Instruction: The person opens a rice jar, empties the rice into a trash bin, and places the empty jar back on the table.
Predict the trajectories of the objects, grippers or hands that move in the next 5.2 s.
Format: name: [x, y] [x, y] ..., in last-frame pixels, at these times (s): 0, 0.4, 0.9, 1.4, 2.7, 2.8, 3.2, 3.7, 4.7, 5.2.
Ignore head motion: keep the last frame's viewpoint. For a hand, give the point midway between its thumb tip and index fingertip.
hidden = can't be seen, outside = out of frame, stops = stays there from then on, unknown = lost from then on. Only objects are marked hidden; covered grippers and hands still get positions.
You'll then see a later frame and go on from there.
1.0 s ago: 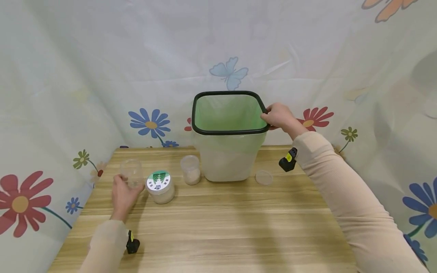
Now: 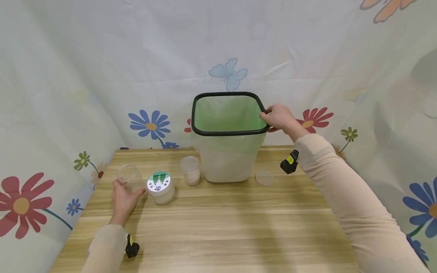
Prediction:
jar lid with white and green label: [158, 181] [158, 181] [158, 181] [158, 181] [158, 181] [158, 181] [158, 181] [158, 182] [161, 181] [169, 183]
left hand: [140, 183] [135, 182] [131, 186] [132, 194] [158, 196] [159, 196] [163, 194] [164, 192] [167, 191] [173, 192]
right hand: [264, 116] [265, 114] [270, 118] [272, 126] [266, 152] [265, 154] [259, 161] [252, 168] [243, 173] [241, 172]

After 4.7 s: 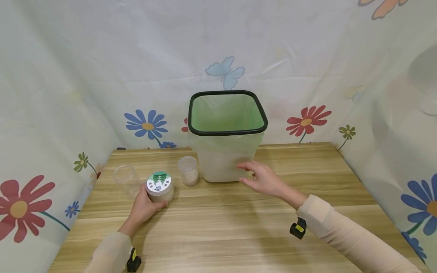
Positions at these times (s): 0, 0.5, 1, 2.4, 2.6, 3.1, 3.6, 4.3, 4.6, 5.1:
clear wide rice jar: [161, 193] [167, 196] [176, 196] [205, 190] [207, 189] [211, 187] [215, 186] [218, 184] stops
jar lid with white and green label: [158, 181] [167, 183] [178, 183] [215, 180] [218, 181] [222, 179] [228, 178] [231, 177] [233, 180] [233, 180]
left hand: [165, 191] [170, 192] [180, 192] [207, 188] [210, 188] [214, 186] [219, 184] [222, 182] stops
right hand: [241, 173] [238, 172] [235, 173] [217, 175] [216, 177] [220, 177] [225, 176] [228, 175] [230, 179] [232, 180]

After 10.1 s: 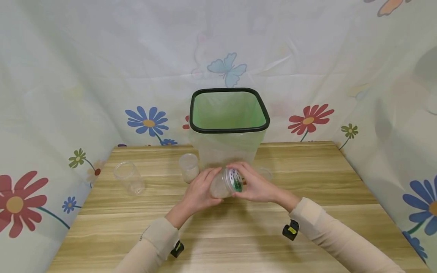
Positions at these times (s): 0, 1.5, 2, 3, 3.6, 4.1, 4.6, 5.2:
clear wide rice jar: [221, 184] [221, 184] [221, 186] [217, 184] [215, 185] stops
jar lid with white and green label: [236, 180] [236, 180] [237, 183] [245, 181] [256, 183] [265, 181] [274, 177] [282, 177]
left hand: [225, 183] [225, 183] [225, 184] [217, 183] [215, 184] stops
right hand: [233, 179] [232, 176] [233, 181] [241, 179] [253, 182] [262, 178] [271, 173] [279, 173]

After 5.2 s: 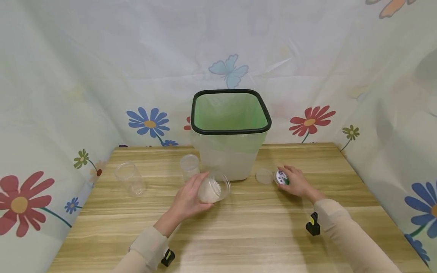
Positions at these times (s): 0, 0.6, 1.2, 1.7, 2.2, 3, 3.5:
clear wide rice jar: [214, 188] [211, 189] [204, 186] [196, 180] [187, 170] [169, 149] [166, 134]
left hand: [214, 187] [211, 188] [205, 185] [198, 180] [188, 171] [170, 150] [167, 136]
right hand: [280, 174] [280, 177] [282, 171] [281, 160] [282, 148] [277, 127] [277, 116]

